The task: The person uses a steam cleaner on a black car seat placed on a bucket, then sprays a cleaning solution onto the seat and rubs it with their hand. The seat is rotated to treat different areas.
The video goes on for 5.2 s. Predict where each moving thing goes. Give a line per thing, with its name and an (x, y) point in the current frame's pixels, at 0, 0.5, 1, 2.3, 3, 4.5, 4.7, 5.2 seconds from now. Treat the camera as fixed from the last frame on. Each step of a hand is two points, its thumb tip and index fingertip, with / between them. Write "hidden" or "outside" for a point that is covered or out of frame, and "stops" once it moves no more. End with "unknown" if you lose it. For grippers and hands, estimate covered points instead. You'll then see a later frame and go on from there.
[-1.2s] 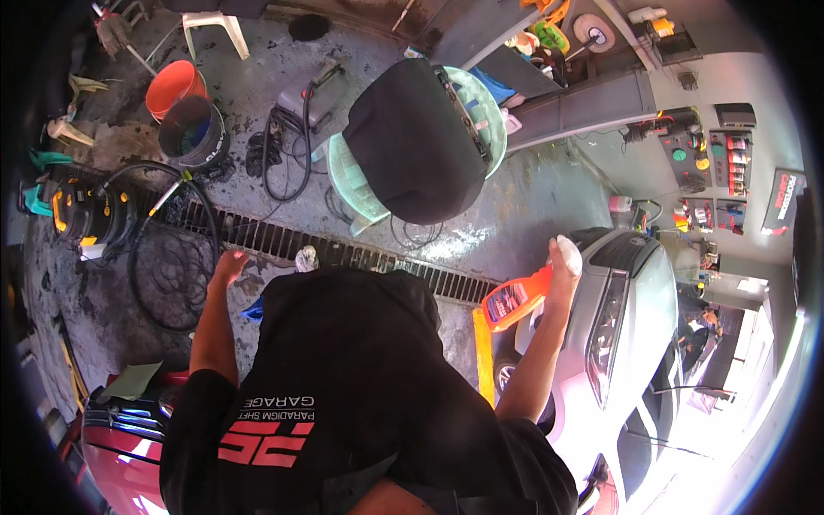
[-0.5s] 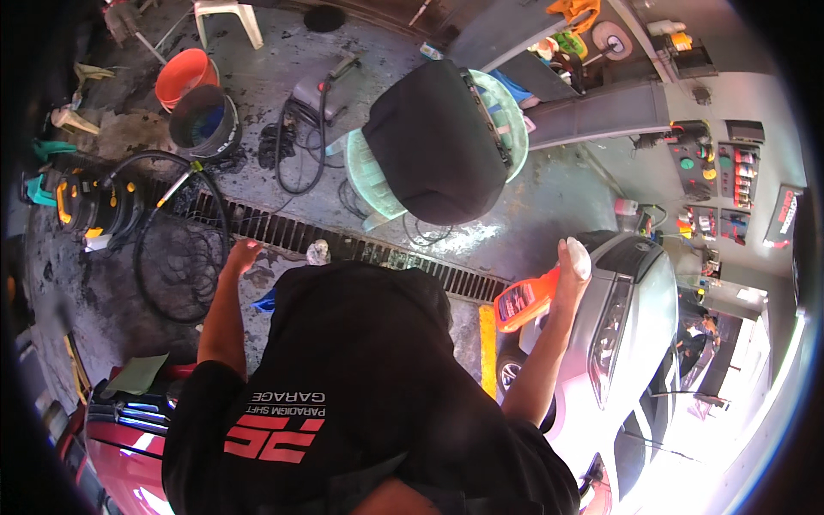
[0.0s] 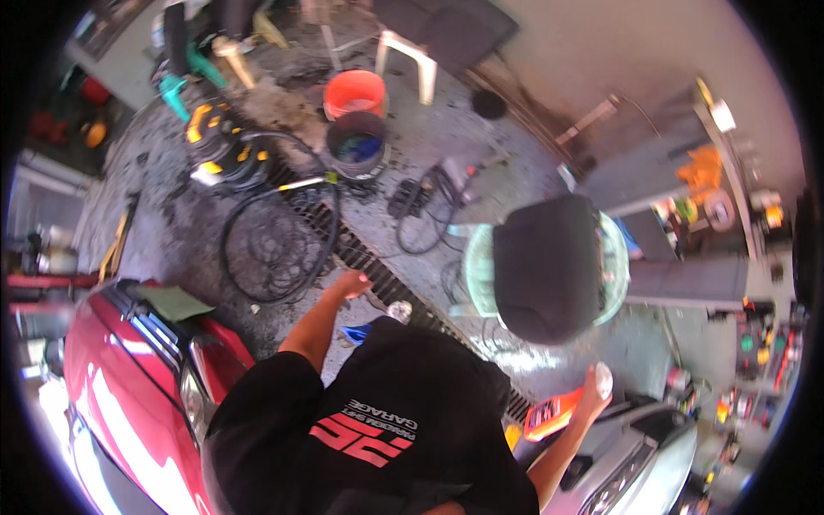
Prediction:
orange spray bottle: (556, 411) (547, 388) (525, 418) (581, 429) (604, 396) (416, 209) (419, 210) (409, 220)
left hand: (371, 286)/(364, 283) (350, 293)/(346, 294) (361, 288)/(357, 287) (364, 276)/(360, 277) (392, 299)/(384, 298) (426, 218)/(420, 208) (421, 217)/(421, 210) (403, 231)/(400, 221)
right hand: (591, 369)/(597, 365) (579, 346)/(584, 344) (552, 378)/(556, 378) (622, 396)/(625, 393) (621, 362)/(623, 358) (462, 262)/(474, 254) (471, 289)/(479, 287) (493, 294)/(498, 288)

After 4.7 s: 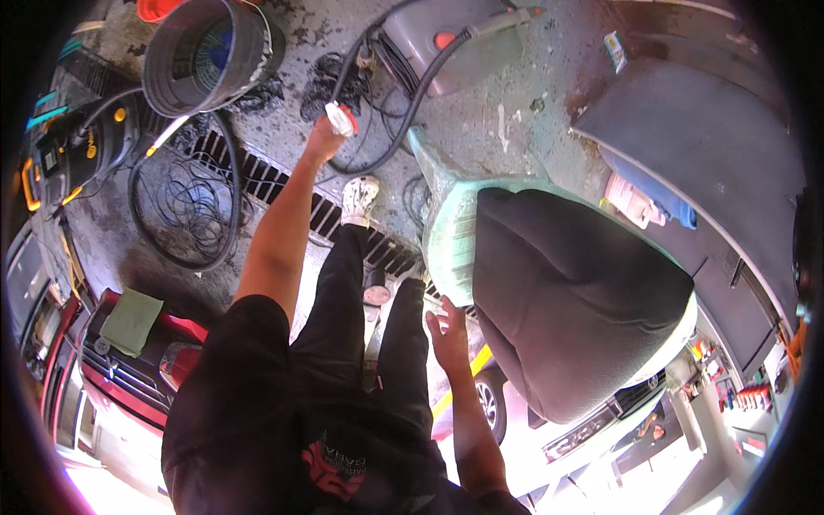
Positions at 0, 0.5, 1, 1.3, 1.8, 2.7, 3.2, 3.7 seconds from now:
black car seat cushion: (573, 296) (573, 296) (573, 296) (574, 292) (573, 358) outside hidden hidden
light green plastic chair: (453, 241) (453, 241) (453, 241) (444, 242) (418, 288) (177, 403) (129, 416) (88, 370)
left hand: (346, 133)/(346, 118) (325, 153)/(319, 133) (406, 195)/(393, 193) (408, 204)/(408, 208) (373, 246)/(379, 250) (132, 397)/(155, 376) (108, 439)/(118, 421) (74, 391)/(82, 380)
right hand: (425, 316)/(443, 297) (452, 366)/(466, 340) (656, 354)/(672, 351) (651, 341)/(655, 333) (663, 388)/(669, 375) unknown

